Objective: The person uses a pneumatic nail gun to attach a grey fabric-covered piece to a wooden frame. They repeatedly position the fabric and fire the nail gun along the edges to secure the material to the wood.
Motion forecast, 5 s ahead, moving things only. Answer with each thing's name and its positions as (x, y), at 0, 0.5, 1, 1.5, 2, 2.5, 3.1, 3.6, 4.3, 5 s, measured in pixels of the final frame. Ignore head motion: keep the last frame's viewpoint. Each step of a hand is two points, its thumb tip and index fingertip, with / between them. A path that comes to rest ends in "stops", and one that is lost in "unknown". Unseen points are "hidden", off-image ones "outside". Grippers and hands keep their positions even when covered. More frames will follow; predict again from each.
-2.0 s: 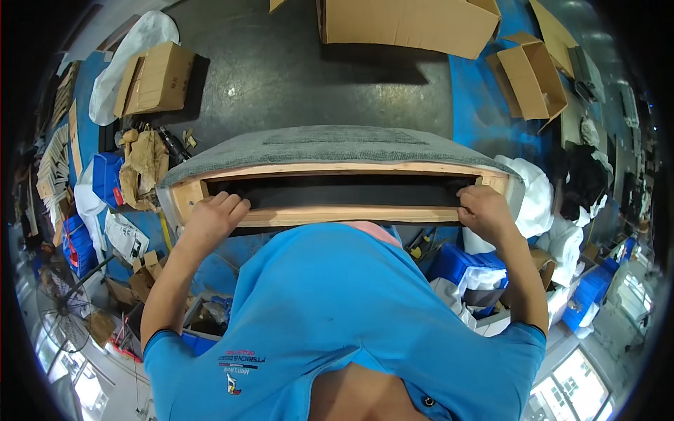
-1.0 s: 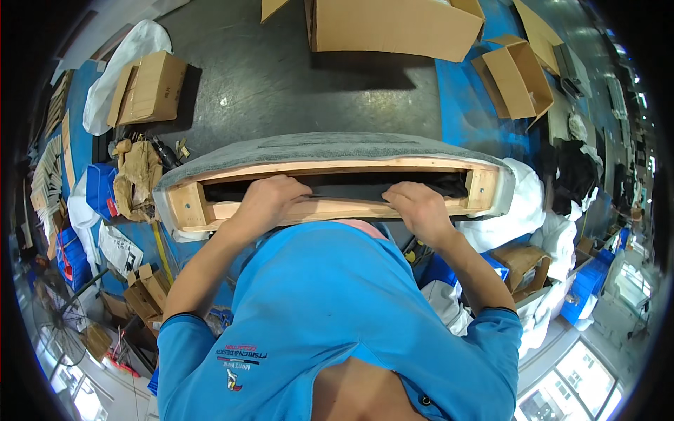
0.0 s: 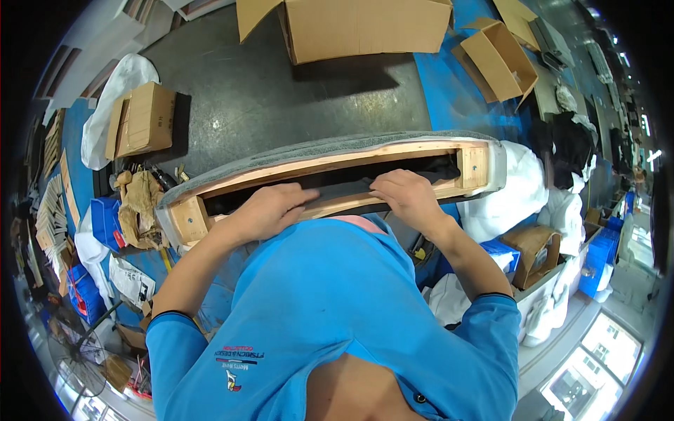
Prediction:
yellow and black pneumatic nail gun: (420, 250) (420, 250) (420, 250) (420, 250) (420, 250) (413, 244) (484, 237) (395, 200) (407, 204) (414, 206)
wooden frame covered in grey and black fabric: (331, 179) (329, 180) (347, 173) (366, 153) (267, 97) (244, 99) (345, 153) (311, 172) (305, 176) (305, 176)
left hand: (299, 211)/(314, 196) (301, 217)/(312, 207) (329, 216)/(347, 191) (297, 197)/(304, 179) (231, 169)/(198, 145) (197, 173)/(183, 143) (312, 199)/(325, 182) (339, 203)/(346, 186) (310, 203)/(316, 193) (323, 239)/(331, 191)
right hand: (375, 198)/(375, 188) (376, 211)/(375, 202) (381, 210)/(383, 198) (365, 234)/(375, 218) (419, 247)/(413, 240) (420, 245)/(415, 241) (473, 237)/(476, 233) (377, 213)/(385, 202) (388, 211)/(396, 204) (395, 215)/(400, 206)

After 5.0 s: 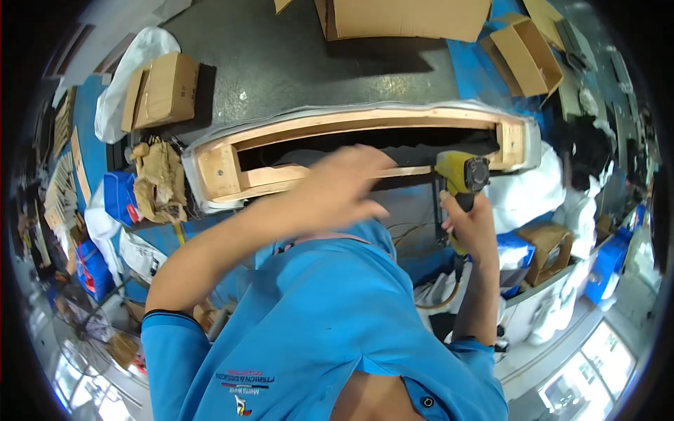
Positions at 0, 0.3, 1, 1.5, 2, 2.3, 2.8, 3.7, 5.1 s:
yellow and black pneumatic nail gun: (458, 189) (459, 189) (454, 196) (399, 197) (343, 201) (362, 195) (357, 193) (358, 195) (264, 193)
wooden frame covered in grey and black fabric: (360, 147) (362, 145) (360, 145) (352, 150) (347, 144) (342, 143) (340, 137) (333, 140) (323, 147)
left hand: (378, 214)/(389, 166) (299, 171)/(310, 151) (291, 182)/(299, 175) (295, 191)/(306, 183) (297, 191)/(302, 185) (268, 174)/(269, 167) (261, 176)/(265, 168) (251, 189)/(254, 183) (218, 182)/(226, 178)
right hand: (442, 196)/(446, 188) (444, 190)/(449, 186) (435, 194)/(438, 196) (380, 200)/(387, 200) (322, 217)/(332, 207) (339, 206)/(348, 202) (337, 206)/(345, 201) (339, 209)/(349, 202) (259, 216)/(270, 195)

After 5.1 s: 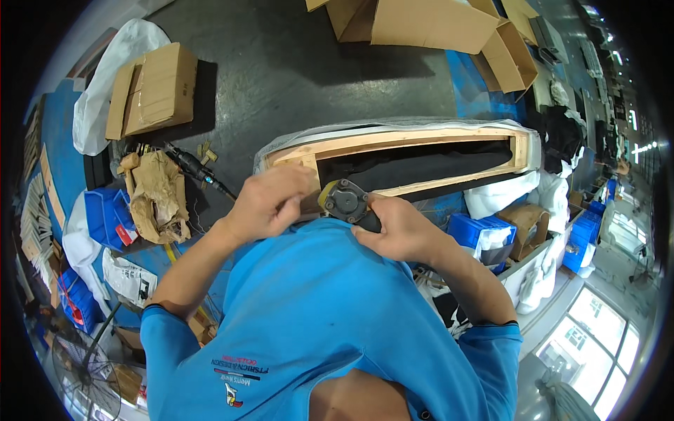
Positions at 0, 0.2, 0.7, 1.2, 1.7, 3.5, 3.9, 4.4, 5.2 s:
yellow and black pneumatic nail gun: (351, 206) (356, 202) (467, 224) (363, 192) (498, 209) (529, 181) (520, 176) (515, 175) (514, 184)
wooden frame covered in grey and black fabric: (405, 162) (405, 162) (405, 162) (404, 160) (434, 158) (422, 149) (419, 155) (431, 158) (429, 157)
left hand: (293, 196)/(304, 191) (283, 177)/(293, 178) (292, 169)/(304, 165) (299, 160)/(310, 154) (338, 159)/(346, 152) (489, 160)/(499, 146) (484, 166)/(495, 147) (459, 181)/(473, 167) (401, 189)/(419, 154)
right hand: (353, 230)/(353, 207) (360, 224)/(360, 208) (454, 235)/(452, 228) (359, 218)/(365, 194) (487, 213)/(485, 207) (527, 181)/(520, 177) (515, 182)/(511, 176) (511, 180)/(508, 183) (505, 191)/(501, 187)

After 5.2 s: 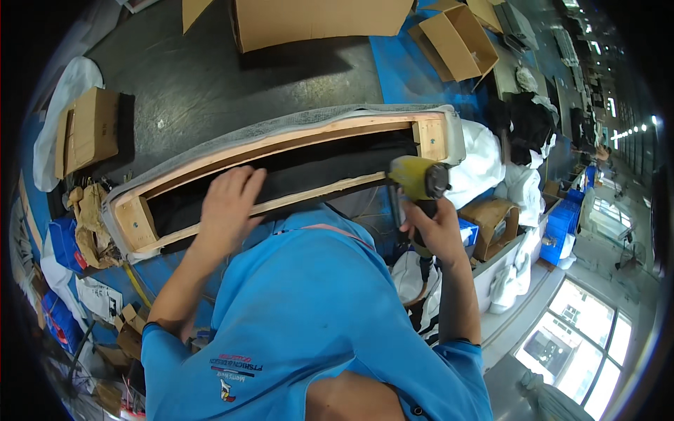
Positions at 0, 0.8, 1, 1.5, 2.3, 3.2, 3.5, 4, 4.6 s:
yellow and black pneumatic nail gun: (419, 193) (406, 140) (354, 142) hidden hidden hidden hidden hidden hidden
wooden frame covered in grey and black fabric: (286, 174) (228, 190) (223, 209) (238, 198) (213, 204) (209, 207) stops
left hand: (258, 215)/(265, 174) (162, 258)/(159, 226) (171, 271)/(164, 232) (311, 185)/(310, 163) (163, 231)/(158, 233) (133, 251)/(134, 244) (131, 253)/(132, 246) (129, 257)/(127, 250) (124, 255)/(123, 251)
right hand: (403, 204)/(401, 198) (399, 144)/(399, 139) (350, 153)/(358, 136) (396, 131)/(395, 125) (301, 176)/(319, 176) (322, 188)/(316, 170) (321, 182)/(325, 173) (352, 175)/(342, 166) (335, 170)/(333, 165)

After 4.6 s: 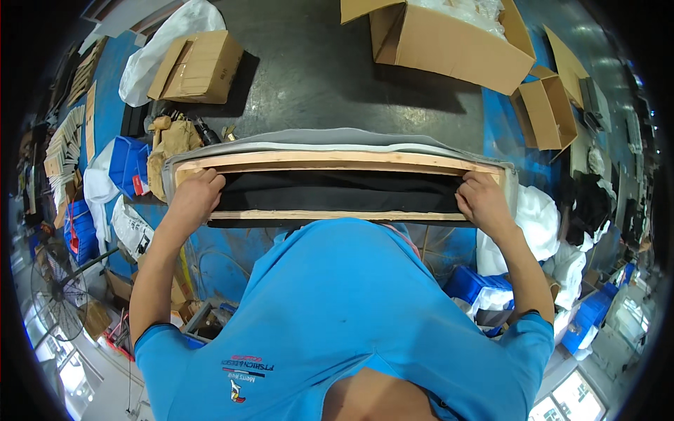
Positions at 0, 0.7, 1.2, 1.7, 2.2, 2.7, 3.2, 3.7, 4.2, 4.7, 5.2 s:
left hand: (218, 195)/(219, 191) (214, 184)/(215, 179) (225, 194)/(228, 188) (224, 192)/(227, 186) (233, 195)/(235, 184) (245, 193)/(245, 184) (270, 197)/(271, 181) (286, 196)/(289, 183) (302, 169)/(295, 167) (310, 166)/(301, 164) (312, 160)/(307, 153)
right hand: (458, 194)/(458, 190) (469, 185)/(476, 185) (416, 191)/(430, 184) (442, 194)/(447, 190) (450, 182)/(452, 179) (440, 202)/(440, 190) (430, 197)/(435, 187) (425, 194)/(429, 189) (410, 177)/(414, 175) (389, 166)/(395, 166) (381, 168)/(384, 159)

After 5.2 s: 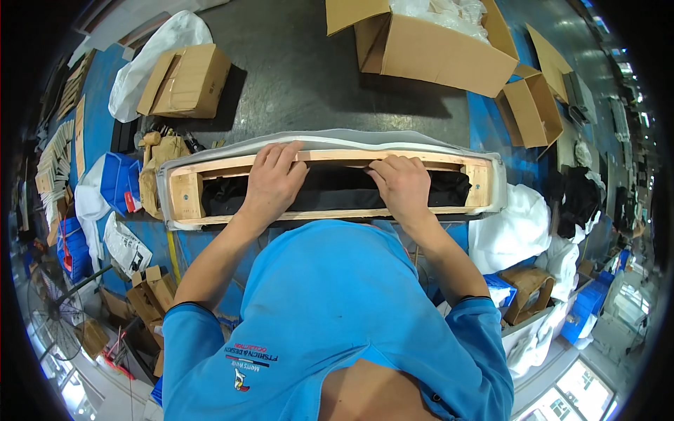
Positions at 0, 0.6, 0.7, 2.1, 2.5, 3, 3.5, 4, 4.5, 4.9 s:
yellow and black pneumatic nail gun: hidden hidden hidden (424, 189) (447, 246) (378, 188) (367, 181) (355, 179) (348, 173) (348, 171)
wooden frame covered in grey and black fabric: (333, 180) (334, 180) (334, 180) (339, 185) (359, 181) (317, 183) (309, 181) (304, 183) (323, 177) (319, 174)
left hand: (305, 173)/(301, 166) (316, 169)/(317, 155) (315, 168)/(315, 158) (268, 173)/(279, 161) (299, 171)/(324, 162) (328, 168)/(348, 160) (331, 163)/(337, 154) (252, 195)/(250, 175) (217, 203)/(214, 203) (244, 199)/(224, 202)
right hand: (372, 177)/(375, 169) (371, 166)/(377, 164) (373, 165)/(379, 162) (411, 197)/(426, 196) (444, 246)/(443, 250) (364, 194)/(370, 190) (347, 186)/(358, 181) (332, 178)/(350, 181) (323, 179)/(343, 179) (324, 179)/(343, 177)

